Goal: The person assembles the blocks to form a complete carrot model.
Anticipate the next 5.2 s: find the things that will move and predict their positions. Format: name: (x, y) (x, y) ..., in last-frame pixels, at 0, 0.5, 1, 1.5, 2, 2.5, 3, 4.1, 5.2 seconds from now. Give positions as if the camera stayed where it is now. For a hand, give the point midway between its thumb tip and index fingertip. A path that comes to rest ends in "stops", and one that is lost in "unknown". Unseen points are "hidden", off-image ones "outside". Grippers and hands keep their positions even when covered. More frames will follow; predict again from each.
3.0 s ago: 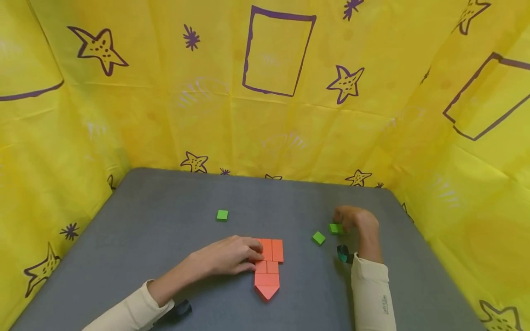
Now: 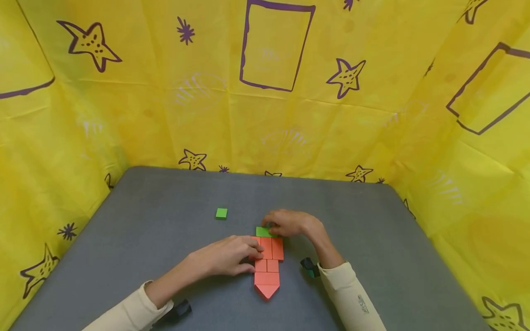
small green square block: (319, 236) (319, 236) (319, 236) (318, 229) (318, 226) (304, 219) (281, 223) stops
right hand: (263, 233) (263, 233) (294, 227) (315, 233) (319, 231) (303, 224) (279, 226) (276, 231) (283, 250)

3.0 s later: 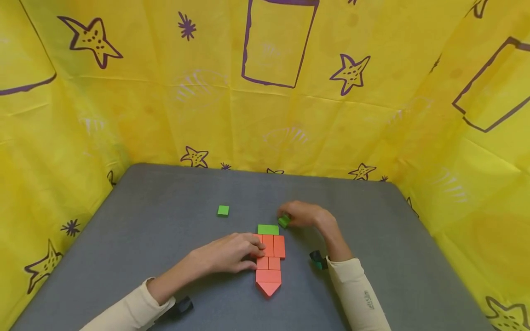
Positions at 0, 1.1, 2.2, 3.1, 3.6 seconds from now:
left hand: (257, 265) (257, 265) (257, 267) (234, 221) unknown
right hand: (281, 224) (278, 229) (285, 248) (283, 251) unknown

